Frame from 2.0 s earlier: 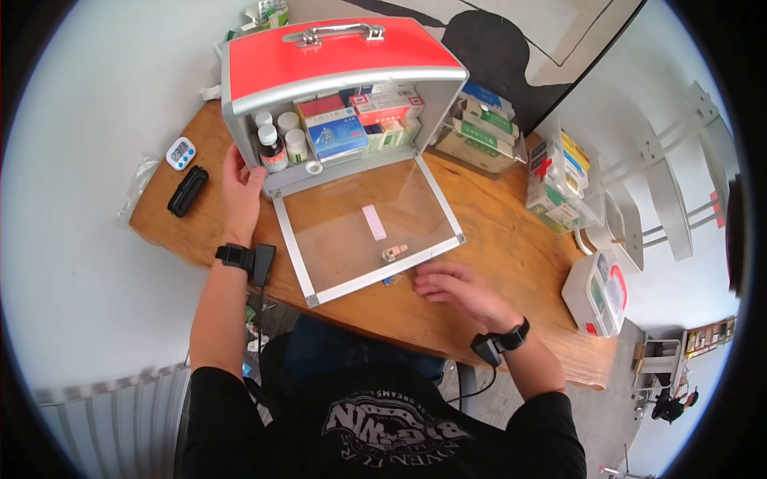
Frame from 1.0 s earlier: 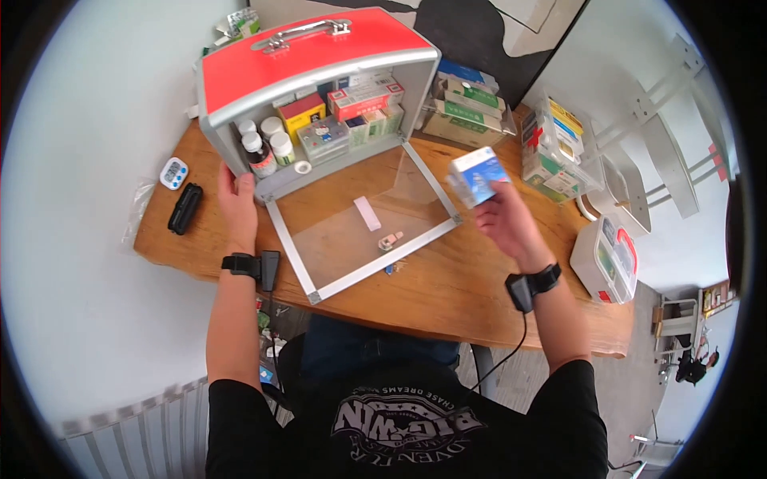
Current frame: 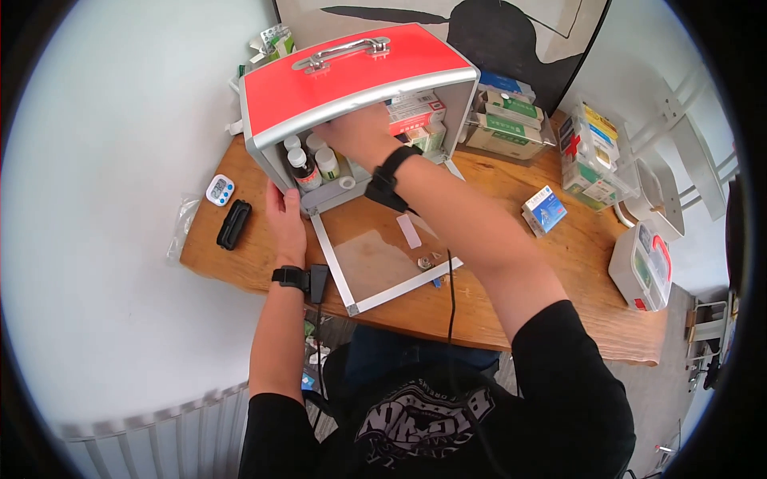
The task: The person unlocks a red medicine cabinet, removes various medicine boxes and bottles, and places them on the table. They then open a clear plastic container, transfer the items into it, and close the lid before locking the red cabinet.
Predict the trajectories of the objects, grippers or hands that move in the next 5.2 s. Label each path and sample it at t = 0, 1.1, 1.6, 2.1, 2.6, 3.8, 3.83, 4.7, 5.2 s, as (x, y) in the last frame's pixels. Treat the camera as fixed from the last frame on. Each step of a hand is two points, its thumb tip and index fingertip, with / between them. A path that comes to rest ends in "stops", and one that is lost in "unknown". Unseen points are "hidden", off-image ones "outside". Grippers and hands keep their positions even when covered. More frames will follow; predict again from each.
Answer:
pair of small white medicine boxes: hidden (523, 188) (535, 178) stops
long red and white medicine boxes: (416, 114) (416, 114) (394, 121) (393, 150) (548, 213) hidden hidden (557, 195) (557, 195)
teal box with white and navy box: hidden hidden hidden hidden (401, 99) (389, 108) (389, 108) (398, 113) (564, 232)
right hand: (313, 123)/(321, 95) (515, 197)/(529, 152) (407, 130)/(397, 115) (413, 151)/(401, 134) (570, 218)/(554, 200) (413, 99)/(404, 86) (412, 101)/(404, 88) (422, 105)/(414, 85) (575, 277)/(587, 235)

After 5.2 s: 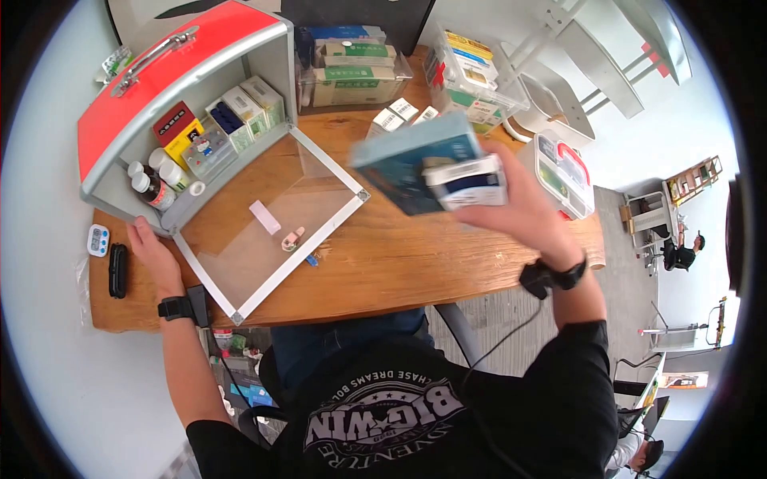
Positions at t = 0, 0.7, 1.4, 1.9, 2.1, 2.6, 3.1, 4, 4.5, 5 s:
teal box with white and navy box: (431, 165) (461, 178) (461, 161) stops
cream cartons with blue-capped vials: (246, 113) (246, 113) (246, 113) (235, 124) (235, 122) (234, 124) (235, 125) (334, 204) (431, 210) (415, 201)
right hand: (458, 213)/(464, 161) (476, 199)/(486, 151) (244, 155)/(253, 104) (212, 125)/(238, 90) (217, 125)/(238, 89) (228, 139)/(229, 91) (233, 143)/(231, 95) (336, 238)/(325, 123) (426, 238)/(430, 170) (409, 211)/(410, 134)

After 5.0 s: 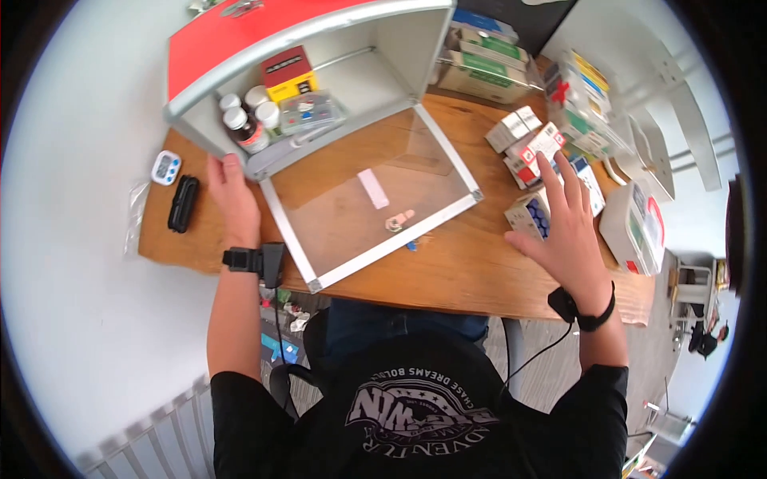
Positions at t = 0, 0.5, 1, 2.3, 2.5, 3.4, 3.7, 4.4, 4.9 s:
small clear Hello Kitty case: (309, 113) (302, 110) (323, 95) (610, 178) stops
yellow and red box: (289, 74) (289, 74) (289, 74) (289, 74) (289, 74) (459, 99) (461, 108) (472, 103) (472, 103)
pair of brown bottles with white caps: (242, 123) (242, 123) (242, 123) (242, 123) (242, 123) (242, 123) (242, 123) (240, 126) (298, 85)
pair of white pill bottles: (265, 109) (265, 109) (265, 109) (265, 109) (265, 109) (265, 109) (265, 109) (260, 140) (326, 99)
left hand: (223, 154)/(232, 151) (230, 153)/(221, 139) (229, 152)/(224, 138) (226, 155)/(232, 150) (222, 155)/(230, 147) (223, 152)/(228, 138) (224, 152)/(228, 138) (232, 152)/(226, 138) (227, 153)/(232, 142)
right hand: (524, 226)/(547, 153) (304, 137)/(313, 93) (330, 122)/(329, 77) (596, 181)/(619, 155) (503, 184)/(510, 120) (464, 105)/(475, 57) (464, 116)/(475, 76) (250, 144)/(221, 101) (302, 105)/(290, 77)

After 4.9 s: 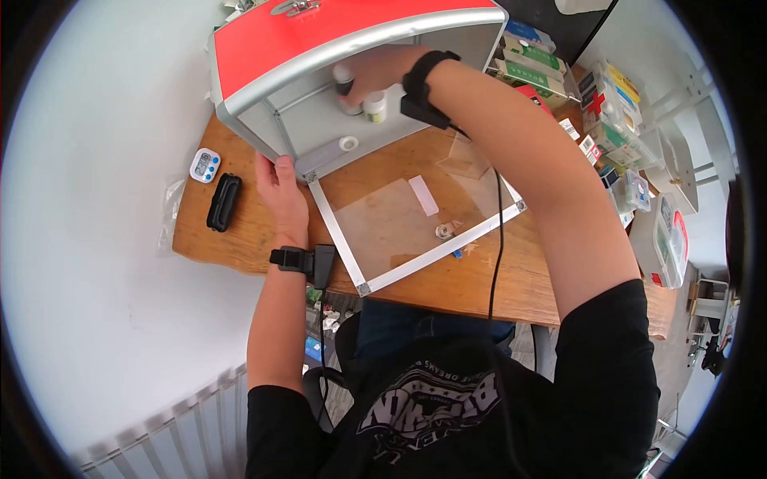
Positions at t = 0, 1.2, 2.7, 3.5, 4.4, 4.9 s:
pair of brown bottles with white caps: (348, 89) (546, 175) (550, 156) stops
pair of white pill bottles: (375, 103) (431, 93) (545, 86) (601, 126) (540, 186) (540, 186)
right hand: (353, 109)/(338, 79) (560, 217)/(545, 180) (555, 98)/(543, 75) (614, 160)/(604, 133) (452, 197)/(443, 186) (339, 140)/(333, 115)

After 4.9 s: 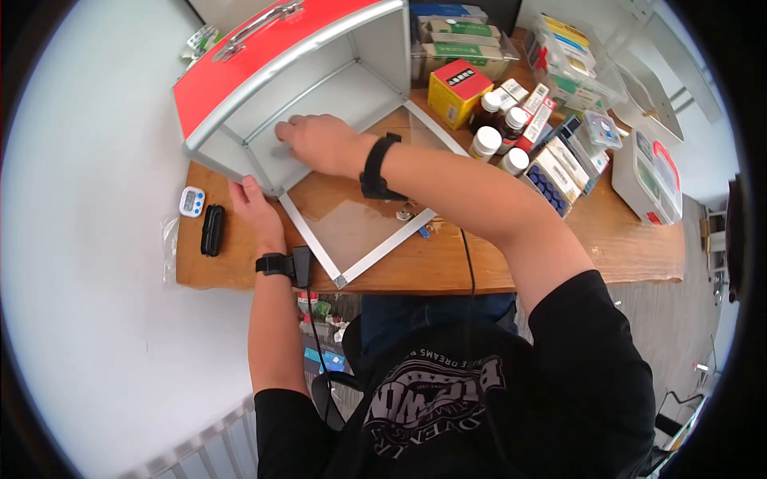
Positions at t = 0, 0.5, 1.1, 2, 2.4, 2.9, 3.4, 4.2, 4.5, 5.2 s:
grey oblong pill case: (283, 156) (626, 221) (606, 242) (512, 245) (507, 244) (507, 245) (502, 244) (494, 224) stops
left hand: (245, 176)/(242, 166) (236, 182)/(243, 170) (235, 181)/(243, 166) (242, 174)/(244, 162) (245, 175)/(243, 163) (241, 175)/(241, 162) (239, 177)/(240, 167) (248, 222)/(245, 214) (456, 226)/(452, 210) (416, 162)/(411, 158)
right hand: (294, 154)/(286, 134) (646, 226)/(639, 212) (613, 222)/(602, 227) (509, 211)/(499, 237) (509, 204)/(487, 229) (510, 209)/(483, 230) (496, 217)/(482, 234) (485, 201)/(470, 223) (485, 207)/(472, 237) (482, 192)/(464, 217)

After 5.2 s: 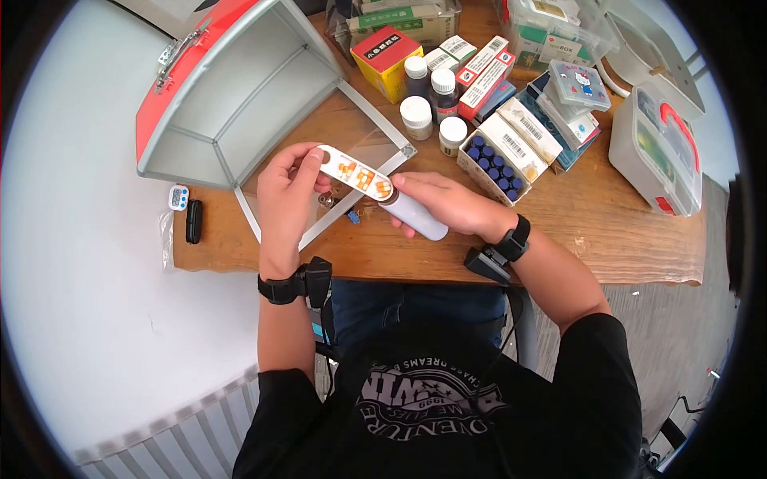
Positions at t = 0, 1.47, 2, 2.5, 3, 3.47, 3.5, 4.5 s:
yellow and red box: (387, 62) (387, 62) (387, 62) (387, 62) (380, 60) (264, 89) (265, 84) (300, 46)
white pill tray with orange tablets: (355, 174) (336, 186) (396, 195) hidden hidden hidden hidden hidden
left hand: (316, 151)/(320, 146) (298, 163)/(302, 158) (397, 190)/(398, 187) (374, 84)/(362, 49) (380, 79)/(361, 45) (263, 103)/(236, 85) (262, 98)/(236, 80) (316, 117)/(302, 91)
right hand: (394, 175)/(383, 203) (390, 190)/(367, 203) (401, 171)/(391, 209) (399, 168)/(373, 191) (399, 171)/(375, 194) (395, 183)/(379, 206) (395, 185)/(380, 209) (408, 234)/(396, 205)

